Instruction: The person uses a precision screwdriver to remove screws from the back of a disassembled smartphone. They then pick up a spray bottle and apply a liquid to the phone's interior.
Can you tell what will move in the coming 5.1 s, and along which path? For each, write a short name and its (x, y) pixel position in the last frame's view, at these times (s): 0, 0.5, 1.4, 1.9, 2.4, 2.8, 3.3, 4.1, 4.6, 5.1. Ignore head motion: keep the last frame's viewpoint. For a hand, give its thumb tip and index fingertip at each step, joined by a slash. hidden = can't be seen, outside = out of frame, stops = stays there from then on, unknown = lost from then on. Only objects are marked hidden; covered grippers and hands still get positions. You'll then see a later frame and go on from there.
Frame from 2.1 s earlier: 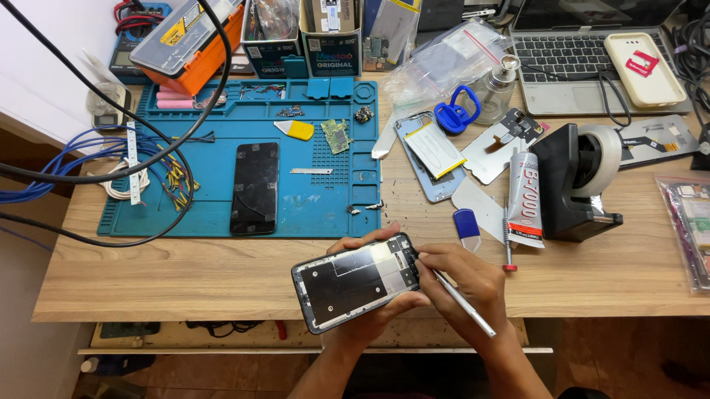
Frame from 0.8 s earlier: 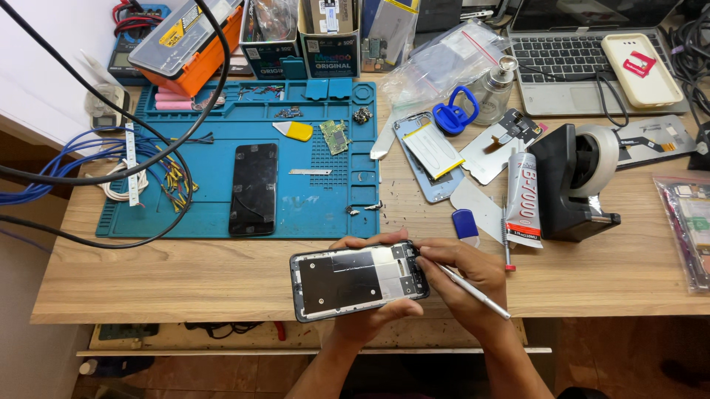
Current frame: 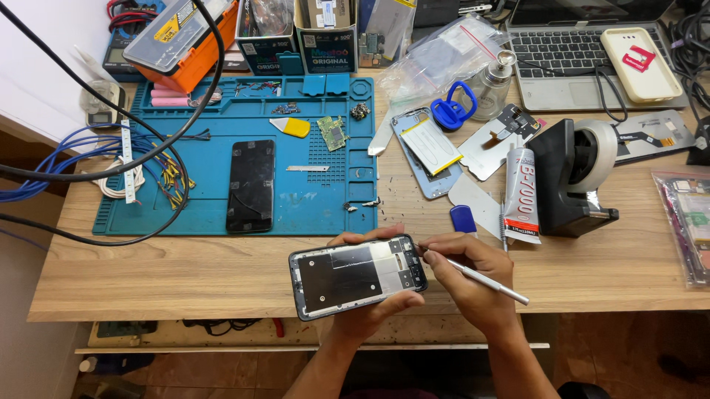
disassembled smartphone frame: (357, 277) (359, 279) (348, 280) (348, 281) (352, 283) (345, 278) stops
silver pen-shaped precision tool: (483, 278) (487, 284) (461, 257) (472, 250) (457, 240) (506, 290) (473, 311) (471, 319) stops
left hand: (420, 308)/(366, 250) (421, 305)/(369, 252) (404, 325)/(359, 253) (404, 325)/(360, 256) (409, 329)/(363, 259) (406, 307)/(351, 255) (406, 302)/(346, 254) (409, 304)/(350, 253) stops
right hand: (429, 261)/(427, 257) (436, 269)/(433, 273) (418, 263)/(414, 256) (435, 237)/(423, 254) (423, 237)/(423, 268) (464, 259)/(451, 270) (433, 290)/(429, 277) (431, 291)/(431, 285) stops

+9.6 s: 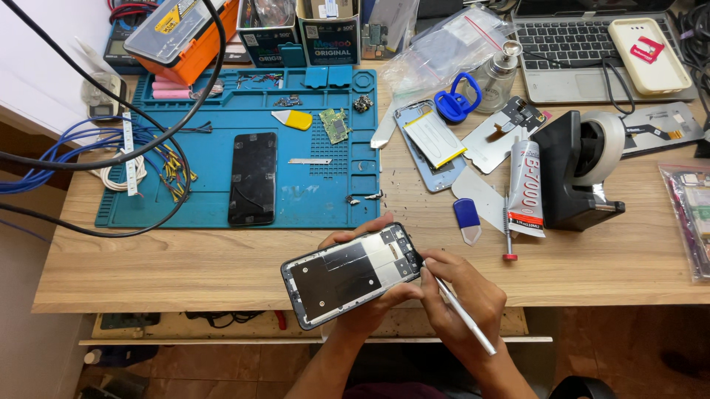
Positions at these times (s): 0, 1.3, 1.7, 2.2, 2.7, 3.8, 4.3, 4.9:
silver pen-shaped precision tool: (464, 315) (452, 291) (453, 291) (458, 290) (473, 307) (475, 283) (484, 303) (469, 319)
right hand: (425, 274)/(428, 272) (420, 258)/(418, 255) (420, 258)/(419, 255) (424, 257)/(421, 255) (433, 274)/(432, 276) (433, 258)/(427, 257) (442, 278)/(438, 280) (430, 286)/(428, 281)

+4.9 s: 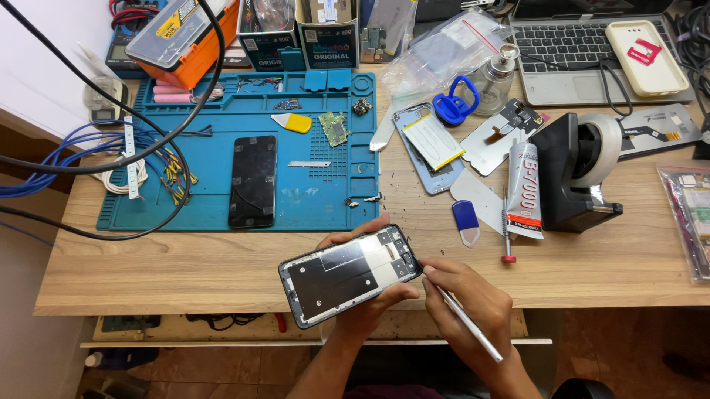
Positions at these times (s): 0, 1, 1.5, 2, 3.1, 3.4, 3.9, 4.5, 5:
silver pen-shaped precision tool: (467, 320) (463, 313) (453, 294) (466, 313) (456, 297) (468, 313) (477, 329) (461, 303) (479, 288)
left hand: (417, 305)/(357, 251) (416, 306)/(358, 251) (422, 317)/(365, 252) (419, 307)/(361, 249) (420, 308)/(361, 250) (418, 307)/(362, 249) (420, 305)/(360, 251) (423, 318)/(367, 252) (405, 317)/(367, 247)
right hand: (428, 287)/(426, 283) (424, 277)/(424, 275) (420, 263)/(417, 256) (427, 281)/(428, 277) (421, 265)/(419, 263) (428, 279)/(427, 279) (436, 295)/(435, 297) (425, 269)/(423, 265) (433, 266)/(430, 258)

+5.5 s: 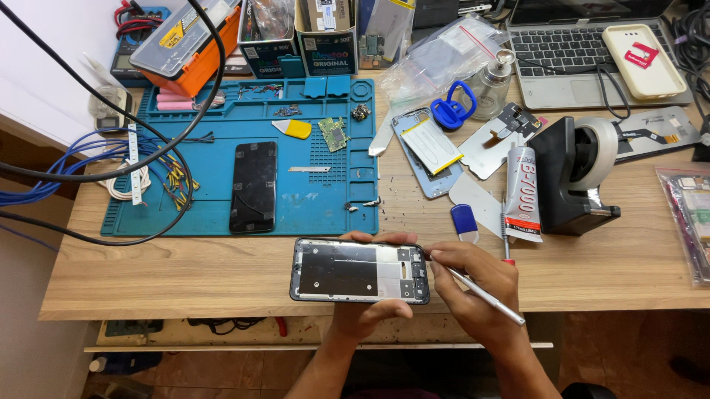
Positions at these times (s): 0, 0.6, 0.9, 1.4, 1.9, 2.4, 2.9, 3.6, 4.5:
disassembled smartphone frame: (359, 272) (358, 280) (361, 282) (363, 283) (367, 286) (369, 289) (359, 287) (347, 283) (332, 248)
silver pen-shaped precision tool: (481, 293) (479, 310) (473, 301) (485, 285) (478, 286) (479, 290) (476, 295) (470, 305) (465, 272)
left hand: (409, 321)/(371, 252) (418, 318)/(368, 254) (421, 327)/(374, 254) (425, 324)/(376, 251) (429, 327)/(381, 255) (433, 332)/(384, 255) (424, 315)/(369, 257) (412, 304)/(351, 256) (383, 273)/(341, 209)
right hand: (437, 268)/(435, 264) (438, 281)/(439, 283) (433, 270)/(433, 266) (441, 268)/(438, 270) (438, 265)/(436, 269) (441, 269)/(436, 271) (438, 279)/(431, 282) (427, 282)/(424, 276) (436, 251)/(434, 237)

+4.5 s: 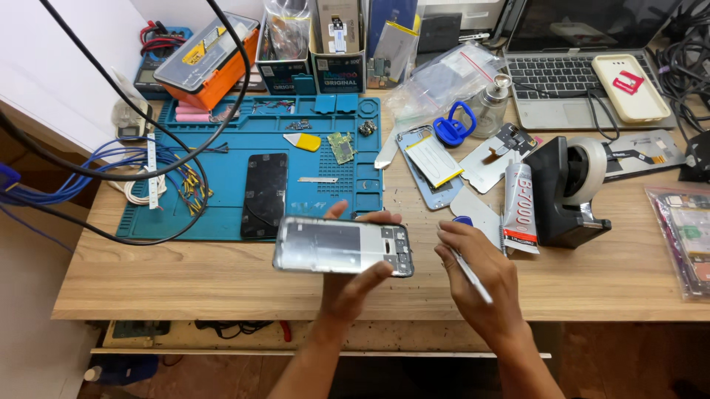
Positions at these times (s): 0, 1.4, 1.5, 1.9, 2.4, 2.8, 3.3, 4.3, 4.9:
disassembled smartphone frame: (343, 247) (320, 147) (318, 146) (317, 146) (316, 145) (319, 147) (324, 143) (369, 132) (365, 130)
silver pen-shaped precision tool: (469, 274) (433, 254) stops
thin cotton swab: hidden hidden hidden hidden hidden hidden (417, 161) (522, 71) (516, 68)
left hand: (392, 271)/(352, 210) (279, 138)/(346, 140) (279, 140)/(338, 133) (278, 141)/(329, 123) (279, 141)/(328, 122) (284, 140)/(329, 123) (294, 137)/(340, 128) (337, 119)/(387, 119) (334, 118)/(383, 115)
right hand: (441, 254)/(440, 240) (391, 189)/(397, 187) (385, 192)/(383, 181) (385, 196)/(380, 185) (392, 192)/(386, 186) (407, 187)/(405, 177) (430, 172)/(423, 166) (531, 93)/(519, 83) (530, 89)/(520, 79)

